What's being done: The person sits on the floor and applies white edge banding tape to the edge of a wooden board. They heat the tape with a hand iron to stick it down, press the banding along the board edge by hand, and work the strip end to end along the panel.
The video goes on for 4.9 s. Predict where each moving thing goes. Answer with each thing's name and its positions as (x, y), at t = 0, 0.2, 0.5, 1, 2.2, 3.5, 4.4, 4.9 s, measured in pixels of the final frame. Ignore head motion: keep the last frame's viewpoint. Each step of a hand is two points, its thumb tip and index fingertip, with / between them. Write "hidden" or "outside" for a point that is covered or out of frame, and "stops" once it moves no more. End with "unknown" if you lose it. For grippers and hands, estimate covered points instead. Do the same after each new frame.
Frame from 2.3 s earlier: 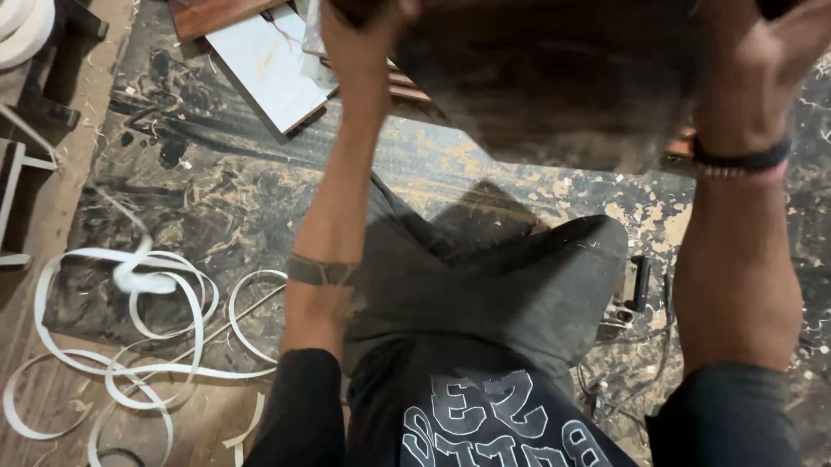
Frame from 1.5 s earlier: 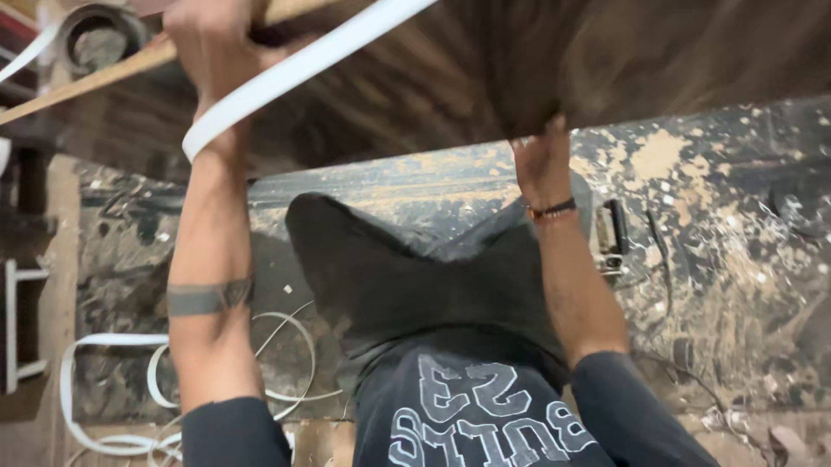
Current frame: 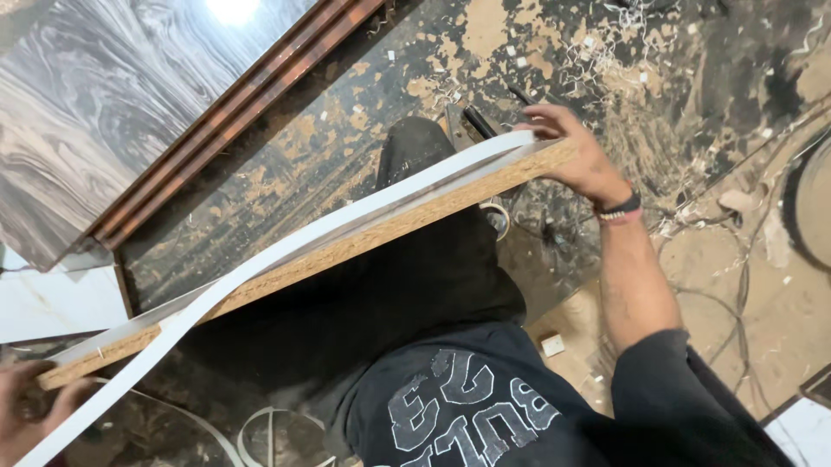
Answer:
dark wood-grain laminated board: (325, 259) (313, 271) (323, 212) (315, 214) (415, 225) (461, 165) (382, 186) (368, 187)
white edge banding strip: (312, 233) (310, 241) (343, 104) (367, 162) (371, 175) (379, 179) (421, 192) (425, 185)
metal hand iron with black handle: (470, 127) (470, 127) (470, 127) (470, 127) hidden (541, 148) (555, 124) (564, 126)
right hand: (530, 170)/(529, 117) (522, 166)/(512, 126) (557, 129)/(557, 96) (518, 139)/(516, 88) (527, 153)/(529, 130) (563, 137)/(554, 153) (566, 106)/(564, 128) (572, 107)/(567, 132)

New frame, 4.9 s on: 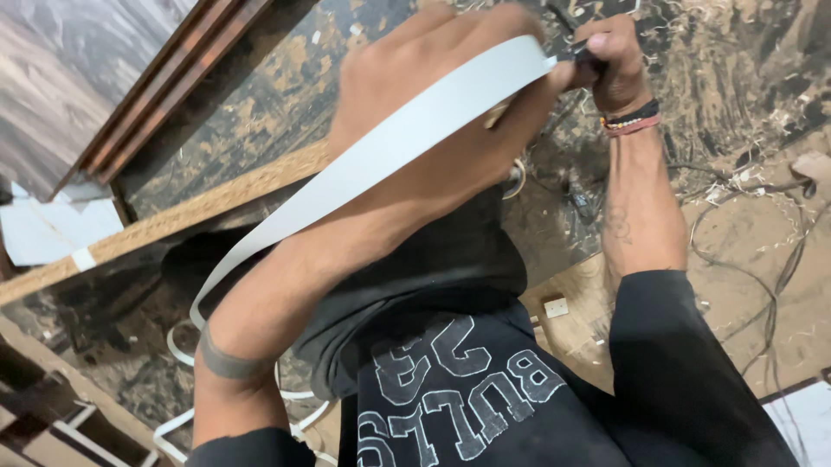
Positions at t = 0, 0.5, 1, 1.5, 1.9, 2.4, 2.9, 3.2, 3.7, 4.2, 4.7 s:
dark wood-grain laminated board: (247, 201) (310, 204) (301, 202) (275, 220) (260, 222) (225, 254) (188, 244) (173, 238) (165, 232) (215, 224) (245, 220)
white edge banding strip: (396, 140) (424, 107) (420, 82) (392, 110) (388, 104) (359, 147) (315, 170) (294, 159) (273, 118) (270, 109) (285, 132)
metal hand iron with black handle: (582, 67) (531, 83) (532, 88) (533, 77) (527, 79) (540, 75) (576, 68) (577, 61) (568, 61) (542, 71) (541, 82)
left hand: (554, 71)/(522, 61) (547, 83)/(528, 70) (533, 67)/(519, 49) (539, 72)/(525, 53) (516, 76)/(511, 54) (522, 86)/(511, 54) (492, 81)/(494, 74) (485, 58)/(476, 76) (468, 2)/(461, 47) (454, 26)/(440, 81) (462, 60)/(441, 107)
right hand: (599, 37)/(590, 69) (592, 43)/(576, 62) (582, 59)/(574, 83) (619, 42)/(582, 58) (603, 43)/(576, 65) (666, 21)/(614, 32) (719, 5)/(665, 39) outside outside/(654, 25) (673, 14)/(626, 46) (614, 31)/(587, 59)

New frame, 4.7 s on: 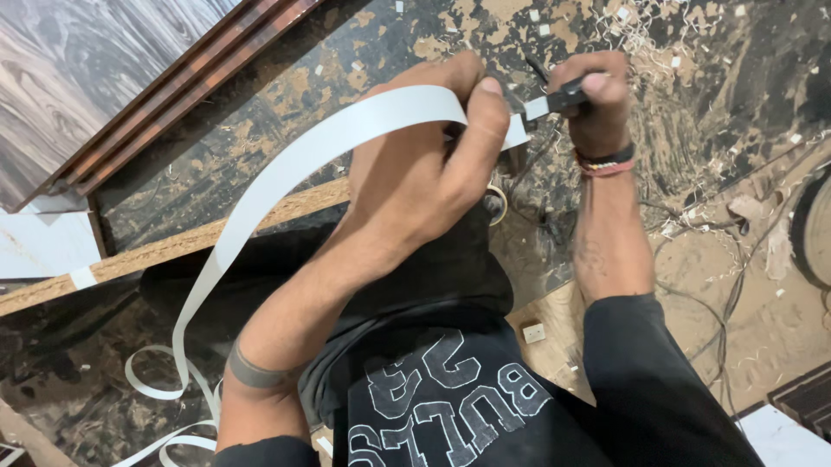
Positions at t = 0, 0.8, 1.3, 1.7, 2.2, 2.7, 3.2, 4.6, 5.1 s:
dark wood-grain laminated board: (286, 214) (296, 211) (310, 211) (292, 206) (299, 214) (292, 213) (290, 219) (215, 249) (281, 232)
white edge banding strip: (331, 136) (333, 125) (337, 120) (328, 114) (331, 124) (334, 117) (333, 122) (305, 120) (324, 119)
metal hand iron with black handle: (532, 119) (513, 130) (519, 125) (507, 127) (506, 120) stops
left hand: (495, 84)/(468, 125) (481, 84)/(462, 126) (472, 86)/(457, 139) (463, 78)/(449, 124) (457, 93)/(444, 138) (452, 88)/(440, 135) (451, 92)/(440, 140) (446, 85)/(440, 125) (435, 92)/(431, 134)
right hand: (595, 81)/(569, 104) (553, 98)/(548, 123) (640, 101)/(597, 109) (602, 102)/(565, 114) (612, 93)/(569, 106) (568, 93)/(540, 108) (593, 83)/(556, 98) (563, 92)/(539, 104) (566, 87)/(546, 100)

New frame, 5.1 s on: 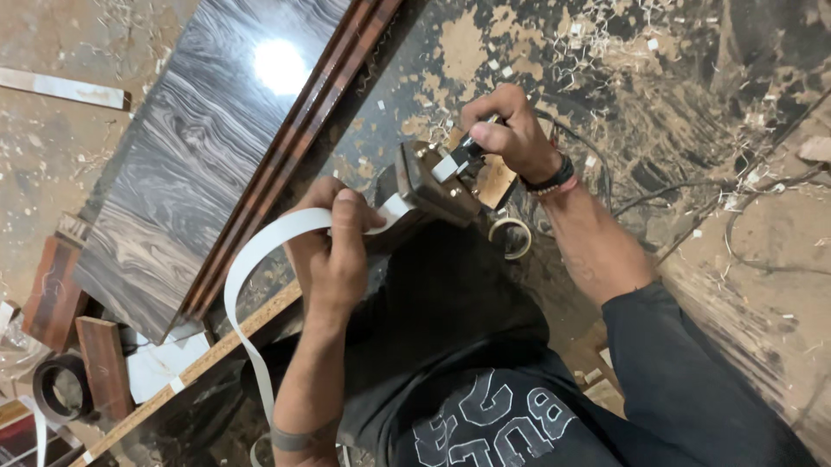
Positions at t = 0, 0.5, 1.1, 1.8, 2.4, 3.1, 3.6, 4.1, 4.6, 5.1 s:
dark wood-grain laminated board: (260, 324) (276, 313) (283, 312) (270, 319) (260, 334) (257, 329) (251, 331) (257, 330) (258, 322) (252, 326)
white edge banding strip: (273, 236) (275, 237) (279, 240) (273, 238) (261, 241) (263, 239) (260, 243) (262, 251) (251, 237) (250, 245)
metal hand iron with black handle: (439, 179) (476, 179) (478, 177) (482, 165) stops
left hand: (347, 189)/(367, 215) (342, 197)/(357, 229) (346, 199)/(360, 230) (349, 195)/(365, 223) (342, 201)/(360, 234) (343, 198)/(361, 221) (347, 198)/(367, 201) (348, 206)/(363, 226) (329, 203)/(345, 234) (335, 206)/(353, 235)
right hand: (481, 134)/(484, 144) (489, 144)/(499, 163) (429, 145)/(454, 148) (410, 160)/(362, 126) (455, 130)/(401, 126) (379, 178)/(312, 136) (347, 152)/(325, 153) (359, 146)/(345, 158) (429, 147)/(394, 176) (386, 195)/(322, 129)

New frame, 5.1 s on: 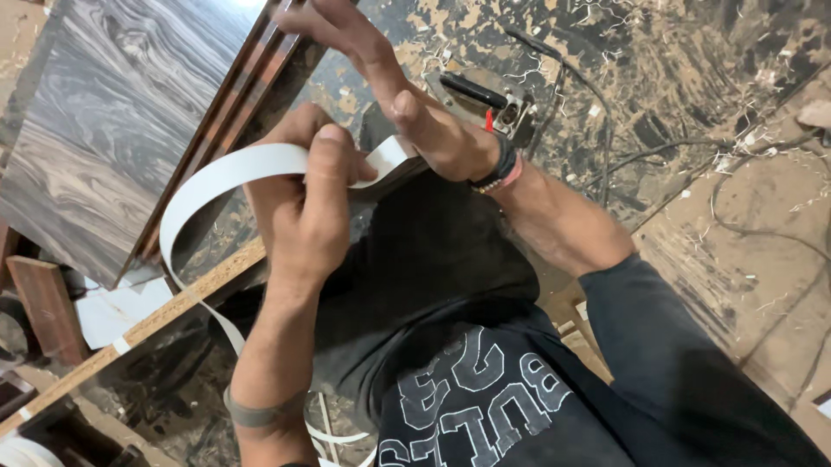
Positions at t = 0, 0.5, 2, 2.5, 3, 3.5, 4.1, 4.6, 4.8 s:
dark wood-grain laminated board: (227, 275) (213, 288) (219, 278) (210, 281) (225, 292) (219, 293) (219, 263) (209, 265) (204, 287)
white edge banding strip: (221, 173) (206, 174) (247, 275) (234, 281) (241, 262) (239, 232) (187, 251) (214, 254) (206, 290)
left hand: (332, 129)/(351, 168) (314, 131)/(337, 166) (207, 283)/(202, 272) (218, 273)/(213, 274) (281, 229)/(261, 232) (280, 226)/(258, 224) (134, 318)/(142, 277) unknown
right hand: (401, 117)/(315, 21) (438, 76)/(371, 57) (352, 110)/(360, 96) (372, 60)/(378, 49) (381, 38)/(377, 20) (377, 67)/(345, 30) (317, 132)/(294, 114) (310, 127)/(297, 104) (319, 133)/(304, 113)

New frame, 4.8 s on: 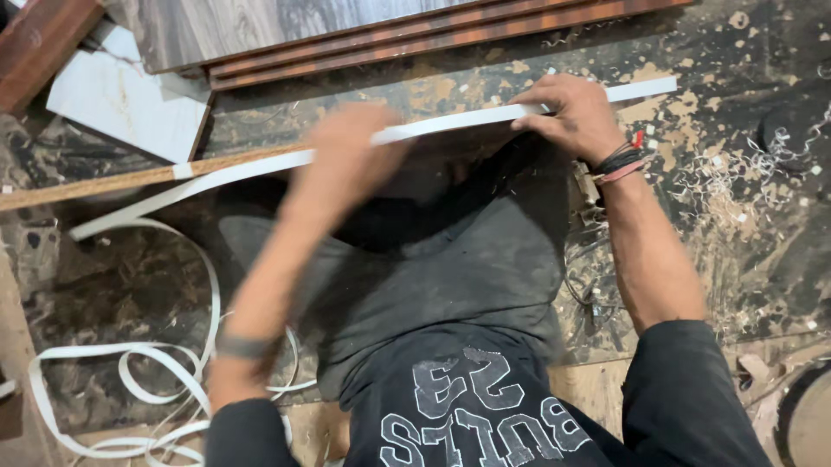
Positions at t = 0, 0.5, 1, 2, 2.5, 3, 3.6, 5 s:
dark wood-grain laminated board: (299, 156) (356, 153) (380, 151) (363, 160) (365, 158) (345, 160) (325, 167) (314, 155)
white edge banding strip: (299, 160) (366, 138) (386, 137) (368, 144) (363, 146) (347, 147) (311, 155) (227, 260)
metal hand iron with black handle: (587, 192) (587, 192) (590, 177) hidden hidden (635, 98) (501, 112) (368, 133)
left hand: (385, 150)/(375, 132) (503, 125)/(503, 113) (504, 126)/(501, 108) (506, 125)/(498, 113) (508, 128)/(500, 113) (504, 129)/(497, 113) (428, 142)/(419, 125) (336, 156)/(323, 142)
right hand: (517, 124)/(518, 101) (668, 94)/(672, 88) (587, 164)/(595, 162) unknown

